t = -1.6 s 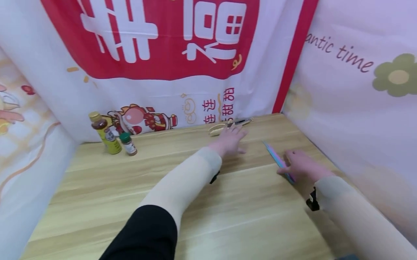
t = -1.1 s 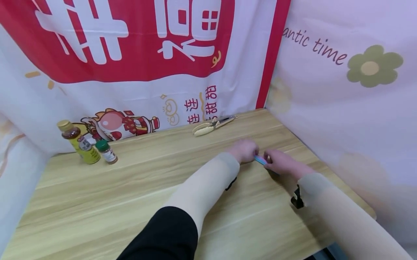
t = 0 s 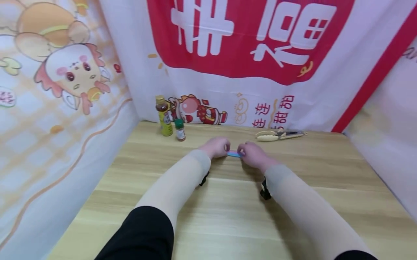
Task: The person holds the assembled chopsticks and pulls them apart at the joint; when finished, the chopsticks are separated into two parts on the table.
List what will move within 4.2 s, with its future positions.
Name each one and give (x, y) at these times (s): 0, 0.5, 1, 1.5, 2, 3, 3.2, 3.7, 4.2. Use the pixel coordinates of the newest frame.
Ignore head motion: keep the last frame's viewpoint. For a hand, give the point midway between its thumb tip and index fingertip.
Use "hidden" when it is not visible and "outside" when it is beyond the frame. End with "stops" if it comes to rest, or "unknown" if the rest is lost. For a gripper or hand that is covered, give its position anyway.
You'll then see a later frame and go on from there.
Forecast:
blue plastic stick piece: (233, 155) (223, 154) (223, 156) (227, 160) (230, 153) (219, 164) (227, 176) stops
blue plastic stick piece: hidden hidden hidden hidden (235, 154) (245, 154) (238, 159) (226, 171) (228, 172)
blue plastic stick piece: (233, 155) (222, 153) hidden hidden hidden (215, 150) stops
pink plastic stick piece: (233, 152) (220, 151) hidden hidden hidden (219, 149) stops
pink plastic stick piece: (233, 152) (221, 150) hidden hidden hidden (220, 148) stops
left hand: (224, 153) (215, 151) (216, 155) (220, 158) (223, 155) (213, 166) (216, 174) stops
right hand: (236, 154) (223, 151) (223, 156) (228, 161) (234, 155) (245, 156) (237, 161) (225, 171) (231, 169)

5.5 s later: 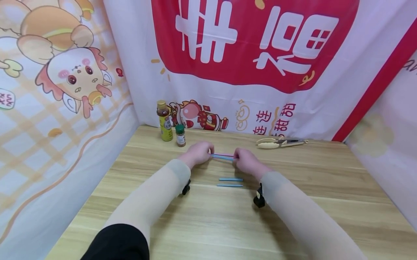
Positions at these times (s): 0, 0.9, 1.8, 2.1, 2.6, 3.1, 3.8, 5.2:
blue plastic stick piece: (222, 158) (235, 157) (231, 156) (204, 150) (204, 184) stops
blue plastic stick piece: (228, 160) (237, 157) (238, 157) (254, 150) (220, 165) (204, 179) stops
left hand: (210, 155) (228, 159) (220, 158) (200, 153) (196, 181) (194, 185) (190, 185) (212, 156)
right hand: (232, 160) (236, 159) (241, 158) (251, 153) (220, 165) (204, 180) (209, 180) (235, 160)

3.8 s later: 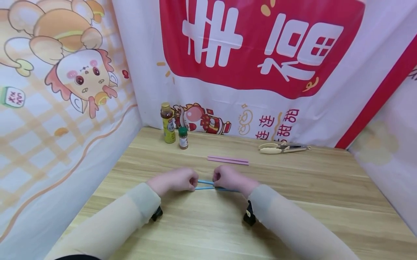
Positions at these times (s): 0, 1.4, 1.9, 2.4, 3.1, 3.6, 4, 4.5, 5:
pink plastic stick piece: (228, 162) (230, 161) (229, 164) (231, 162) (236, 151) (236, 149) (236, 148) (211, 142) (240, 161)
pink plastic stick piece: hidden (236, 162) (235, 165) (238, 163) (241, 151) (242, 150) (243, 149) (268, 145) (263, 158)
left hand: (192, 188) (214, 158) (215, 162) (218, 160) (226, 152) (225, 152) (225, 150) (207, 145) (230, 163)
right hand: (211, 183) (237, 164) (235, 165) (237, 164) (240, 153) (241, 153) (241, 151) (262, 146) (264, 161)

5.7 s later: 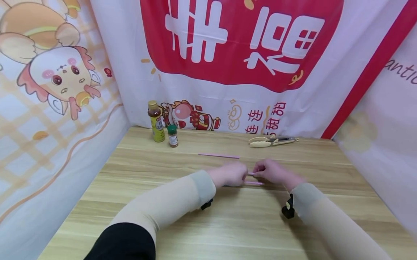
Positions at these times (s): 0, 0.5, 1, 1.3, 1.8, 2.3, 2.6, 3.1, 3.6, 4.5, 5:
pink plastic stick piece: (219, 156) (219, 156) (219, 156) (224, 157) (222, 159) (224, 152) (225, 152) (226, 157) (226, 155) (227, 155) (187, 143)
pink plastic stick piece: hidden hidden hidden hidden (228, 162) (232, 152) (233, 152) (236, 157) (236, 156) (237, 156) (240, 151)
left hand: (239, 181) (240, 183) (223, 156) (209, 153) (206, 156) (211, 152) (214, 155) (216, 160) (215, 158) (216, 159) (186, 148)
right hand: (251, 175) (251, 177) (252, 161) (238, 154) (229, 163) (233, 152) (234, 155) (237, 161) stops

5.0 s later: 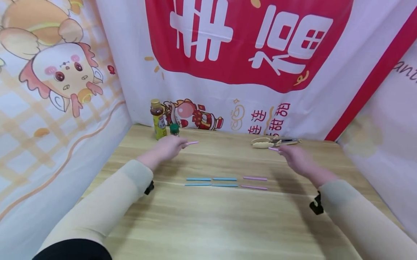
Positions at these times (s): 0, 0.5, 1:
pink plastic stick piece: (190, 143) (217, 151) (224, 161)
pink plastic stick piece: (243, 152) (245, 147) (228, 158)
left hand: (188, 147) (208, 154) (215, 165)

